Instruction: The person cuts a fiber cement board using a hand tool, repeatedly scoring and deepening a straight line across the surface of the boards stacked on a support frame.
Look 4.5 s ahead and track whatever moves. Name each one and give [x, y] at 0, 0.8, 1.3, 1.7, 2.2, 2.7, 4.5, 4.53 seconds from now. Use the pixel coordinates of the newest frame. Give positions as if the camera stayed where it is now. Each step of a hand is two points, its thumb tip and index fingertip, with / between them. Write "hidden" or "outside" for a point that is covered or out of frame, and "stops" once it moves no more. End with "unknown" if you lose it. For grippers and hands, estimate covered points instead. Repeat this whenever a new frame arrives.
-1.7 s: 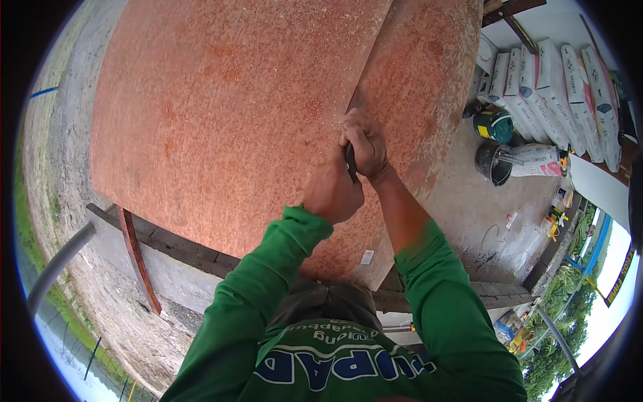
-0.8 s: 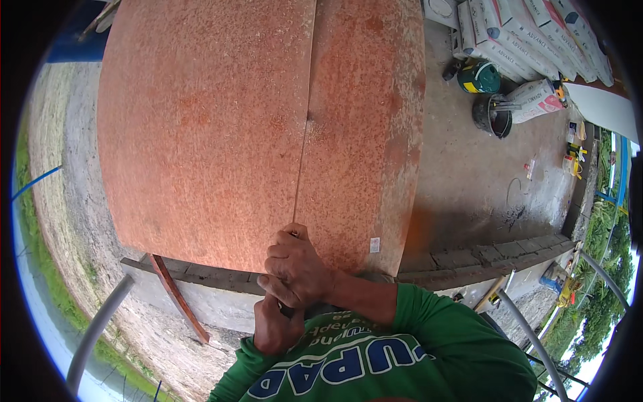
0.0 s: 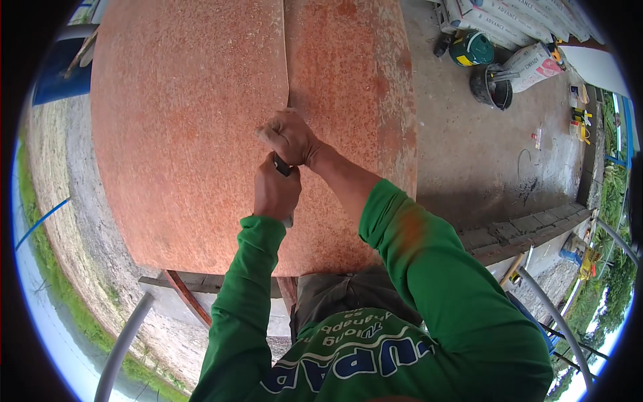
hand saw with black handle: [281, 165] [290, 219] [293, 211] [284, 214] [285, 168] [284, 177] [296, 206] [294, 210]
left hand: [295, 170]/[290, 167] [299, 290]/[285, 277] [301, 281]/[290, 270] [299, 209]/[289, 204] [294, 173]/[288, 173] [299, 182]/[292, 178] [300, 258]/[295, 248] [300, 268]/[291, 253]
right hand: [258, 137]/[276, 148] [258, 277]/[277, 272] [261, 263]/[282, 261] [260, 187]/[279, 188] [260, 145]/[278, 152] [264, 152]/[282, 159] [261, 235]/[282, 237] [258, 249]/[280, 250]

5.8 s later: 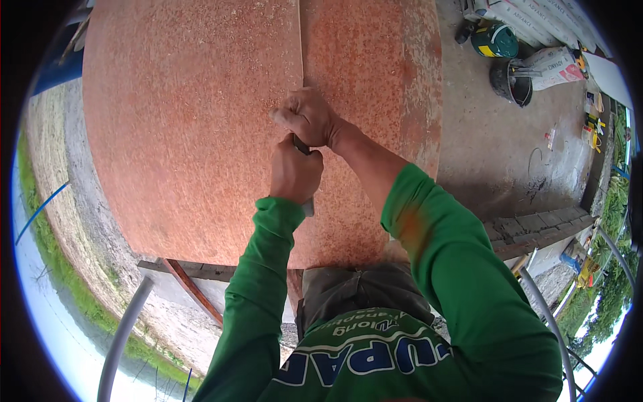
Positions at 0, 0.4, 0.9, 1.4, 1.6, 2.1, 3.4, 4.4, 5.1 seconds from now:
hand saw with black handle: [300, 145] [309, 196] [311, 221] [310, 232] [307, 186] [316, 146] [301, 175] [296, 150] [306, 229]
left hand: [315, 159]/[311, 165] [316, 261]/[310, 246] [316, 281]/[305, 267] [323, 297]/[308, 271] [322, 184]/[317, 183] [320, 216]/[314, 210] [313, 182]/[310, 183] [314, 165]/[311, 166] [316, 226]/[311, 220]
right hand: [275, 130]/[300, 138] [270, 246]/[295, 243] [274, 274]/[295, 270] [277, 285]/[298, 279] [280, 166]/[299, 170] [282, 199]/[302, 201] [275, 153]/[295, 160] [275, 136]/[295, 144] [273, 204]/[294, 204]

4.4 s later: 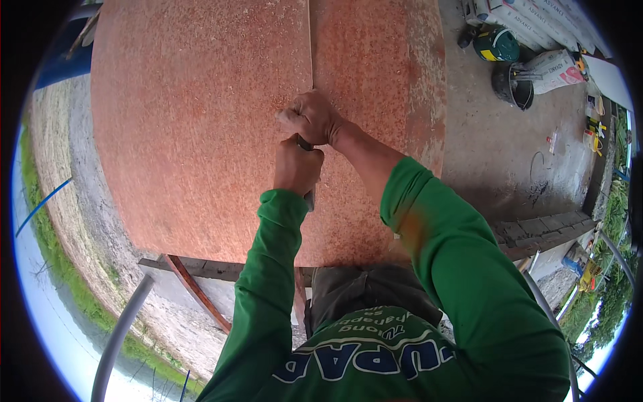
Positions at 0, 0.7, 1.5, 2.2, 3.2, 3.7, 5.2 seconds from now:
hand saw with black handle: [303, 144] [312, 224] [315, 192] [305, 138] [320, 174] stops
left hand: [320, 161]/[317, 162] [322, 223]/[316, 217] [319, 253]/[314, 237] [319, 161]/[316, 164] [325, 198]/[296, 178] [330, 239]/[319, 228] [406, 383]/[423, 354]
right hand: [282, 130]/[303, 139] [279, 199]/[300, 199] [279, 235]/[302, 233] [279, 126]/[300, 137] [472, 194]/[473, 193] [450, 255]/[450, 254] [482, 212]/[485, 211]

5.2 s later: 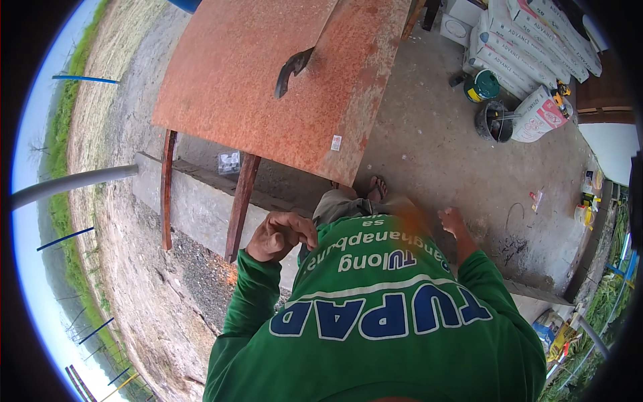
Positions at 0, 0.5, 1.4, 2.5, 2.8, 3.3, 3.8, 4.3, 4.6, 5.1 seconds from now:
left hand: [274, 241]/[310, 231] [206, 336]/[297, 321] [192, 311]/[267, 281] [139, 292]/[249, 377] [269, 199]/[294, 168] [286, 213]/[286, 204] [287, 206]/[293, 211] [302, 173]/[293, 166] [299, 93]/[276, 80] [304, 78]/[299, 81]
right hand: [436, 213]/[441, 216] [437, 185]/[440, 191] [429, 187]/[434, 193] [433, 181]/[438, 187] [429, 182]/[434, 188] [424, 174]/[430, 180] [383, 184]/[396, 173] [362, 136]/[366, 114] [351, 89]/[355, 64] [330, 82]/[347, 54]

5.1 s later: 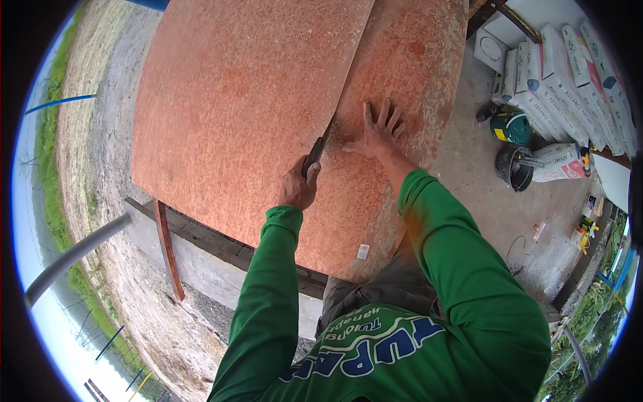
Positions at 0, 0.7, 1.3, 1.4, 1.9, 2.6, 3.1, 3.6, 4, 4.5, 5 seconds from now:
hand saw with black handle: [318, 150] [281, 256] [280, 250] [297, 215] [289, 243] [308, 179] [296, 218] [281, 247] [305, 188] [318, 154] [314, 143]
left hand: [317, 159]/[308, 152] [280, 284]/[270, 267] [286, 275]/[275, 254] [298, 239]/[289, 222] [292, 276]/[282, 253] [313, 206]/[305, 193] [296, 240]/[289, 226] [275, 272]/[272, 257] [297, 219]/[290, 209] [314, 187]/[307, 177] [313, 166]/[310, 165]
right hand: [347, 145]/[368, 99] [352, 147]/[376, 100] [355, 152]/[379, 103] [352, 153]/[376, 102] [361, 152]/[384, 101] [351, 154]/[375, 101] [355, 152]/[378, 102] [350, 152]/[373, 103] [350, 152]/[372, 104] [350, 151]/[372, 103] [344, 151]/[365, 101]

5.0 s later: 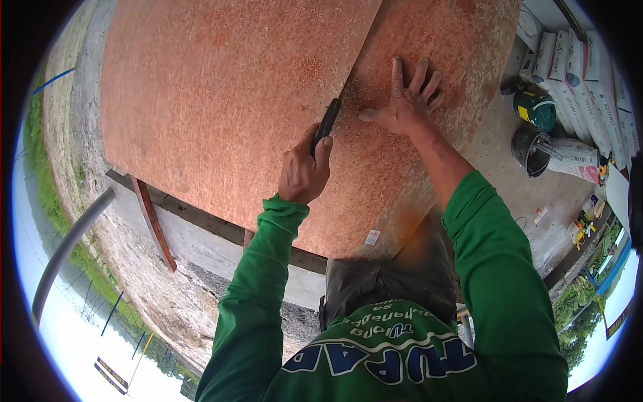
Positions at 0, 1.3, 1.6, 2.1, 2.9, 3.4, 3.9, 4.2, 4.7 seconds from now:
hand saw with black handle: [332, 111] [284, 245] [318, 114] [313, 128] [295, 217] [313, 171] [331, 141] [297, 214] [289, 233]
left hand: [327, 138]/[322, 133] [279, 269]/[274, 249] [311, 151]/[304, 142] [308, 176]/[302, 165] [290, 243]/[283, 224] [304, 201]/[298, 190] [310, 189]/[303, 178] [286, 245]/[281, 225] [284, 254]/[277, 236]

